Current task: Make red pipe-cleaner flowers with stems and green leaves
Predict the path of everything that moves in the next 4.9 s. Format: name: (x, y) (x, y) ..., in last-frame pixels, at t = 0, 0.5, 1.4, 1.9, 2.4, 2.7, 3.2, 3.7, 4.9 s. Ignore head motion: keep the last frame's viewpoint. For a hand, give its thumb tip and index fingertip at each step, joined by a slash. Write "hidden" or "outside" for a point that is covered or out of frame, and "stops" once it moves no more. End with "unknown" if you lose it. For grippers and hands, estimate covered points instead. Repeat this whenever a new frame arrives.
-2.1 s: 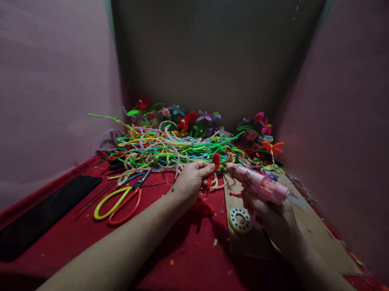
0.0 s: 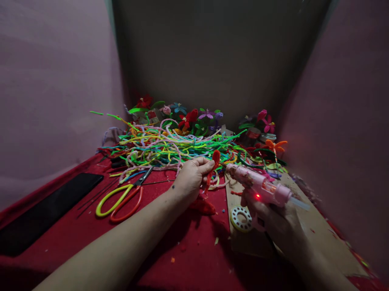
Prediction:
pink hot glue gun: (261, 187) (260, 188) (257, 190) (255, 191) (297, 206) (311, 211) (317, 217) (326, 225) (326, 225)
red pipe-cleaner petal: (215, 162) (215, 160) (214, 160) (213, 160) (213, 159) (215, 161) (216, 161) (224, 163) (228, 169)
red pipe-cleaner petal: (238, 193) (238, 193) (238, 193) (238, 193) (238, 193) (238, 193) (238, 193) (251, 190) (239, 171)
left hand: (217, 162)/(212, 168) (216, 161)/(211, 167) (215, 161)/(211, 166) (214, 162)/(210, 166) (214, 162)/(209, 165) (216, 163)/(212, 166) (217, 163)/(213, 168) (225, 168)/(220, 171) (231, 174)/(225, 181)

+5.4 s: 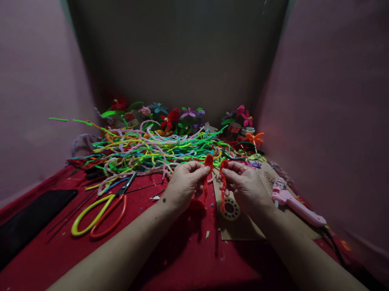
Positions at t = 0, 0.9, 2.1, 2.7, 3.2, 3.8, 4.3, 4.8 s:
red pipe-cleaner petal: (224, 168) (214, 180) (220, 176) (224, 170) (223, 170) (221, 170) (220, 169) (218, 169)
left hand: (212, 167)/(206, 175) (212, 171)/(210, 175) (212, 166)/(209, 168) (216, 173)/(210, 181) stops
right hand: (221, 170)/(222, 170) (210, 189)/(211, 185) (220, 178)/(218, 180) (223, 174)/(223, 175) (222, 175)/(222, 176) (221, 175)/(218, 175) (221, 175)/(214, 171) (218, 177)/(210, 166)

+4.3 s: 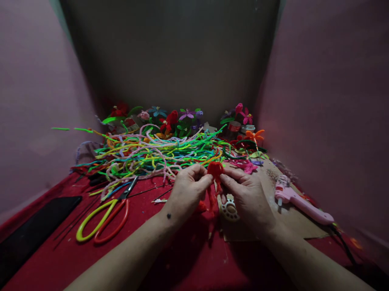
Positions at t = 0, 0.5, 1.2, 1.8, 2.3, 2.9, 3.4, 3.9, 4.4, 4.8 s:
red pipe-cleaner petal: (212, 170) (211, 169) (212, 172) (212, 176) (214, 176) (215, 175) stops
left hand: (214, 176)/(209, 183) (213, 176)/(209, 183) (212, 168)/(207, 162) (210, 169)/(210, 171) (212, 171)/(210, 171) (213, 170)/(209, 168) (210, 170)/(208, 172) (209, 174)/(211, 176) (209, 176)/(212, 176) (209, 174)/(210, 170)
right hand: (220, 175)/(212, 172) (217, 177)/(209, 167) (215, 181)/(213, 190) (218, 177)/(222, 194) (219, 178)/(223, 192) (220, 177)/(221, 191) (220, 177)/(219, 191) (222, 180)/(222, 183) (221, 180)/(227, 185) (222, 177)/(225, 181)

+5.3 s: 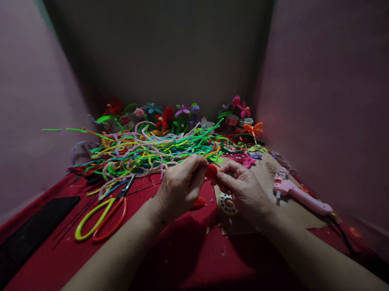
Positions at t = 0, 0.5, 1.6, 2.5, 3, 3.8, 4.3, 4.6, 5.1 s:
red pipe-cleaner petal: (211, 171) (209, 173) (218, 159) (222, 155) (219, 159) (218, 164) (217, 160) (217, 160) (210, 160)
red pipe-cleaner petal: (198, 203) (198, 203) (195, 190) (217, 157) (214, 160) (212, 164) (209, 159) (211, 161) hidden
left hand: (203, 170)/(207, 172) (202, 171)/(206, 174) (186, 197)/(180, 202) (215, 168)/(212, 173) (217, 172)/(215, 176) (214, 179)/(216, 178) (217, 173)/(213, 175) (224, 173)/(215, 178) (220, 172)/(214, 177)
right hand: (215, 172)/(220, 177) (213, 178)/(210, 186) (220, 169)/(219, 170) (223, 167)/(221, 162) (219, 172)/(215, 165) (216, 177)/(211, 170) (217, 173)/(210, 170) (218, 171)/(210, 164) (216, 173)/(207, 162)

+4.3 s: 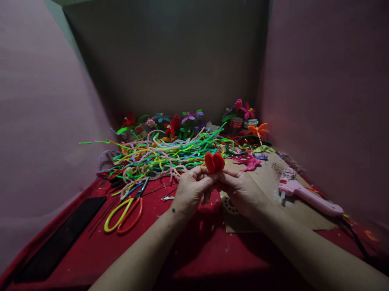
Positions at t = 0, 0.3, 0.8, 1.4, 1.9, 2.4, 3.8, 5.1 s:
red pipe-cleaner petal: (218, 162) (218, 163) (212, 162) (209, 164) (209, 164) (213, 172) (212, 167) (207, 182)
left hand: (218, 174)/(215, 177) (223, 175)/(216, 179) (221, 173)/(216, 178) (216, 174)/(216, 179) (216, 174)/(218, 179) (209, 183)/(214, 189) (201, 171)/(196, 160) (206, 179)/(206, 175)
right hand: (217, 174)/(211, 172) (219, 173)/(212, 167) (218, 175)/(209, 165) (218, 178)/(209, 168) (217, 182)/(207, 168) (214, 181)/(208, 176) (215, 179)/(210, 186) (215, 196)/(209, 199)

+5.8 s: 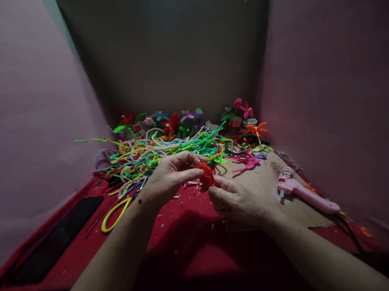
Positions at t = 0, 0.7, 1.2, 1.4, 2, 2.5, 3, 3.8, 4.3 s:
red pipe-cleaner petal: (206, 176) (207, 177) (206, 176) (206, 177) (212, 168) (209, 172) (203, 192) (199, 189) (201, 184)
left hand: (205, 172)/(202, 171) (207, 172)/(204, 168) (205, 171)/(202, 166) (206, 171)/(203, 166) (201, 153)/(198, 135) (188, 156)/(182, 142) (188, 157)/(186, 161) (196, 183)/(193, 187) (184, 160)/(181, 173)
right hand: (208, 189)/(206, 191) (207, 188)/(206, 192) (210, 185)/(213, 200) (210, 185)/(213, 201) (217, 178)/(220, 192) (213, 183)/(213, 194) (214, 190)/(204, 190) (214, 188)/(207, 188) (215, 185)/(212, 189)

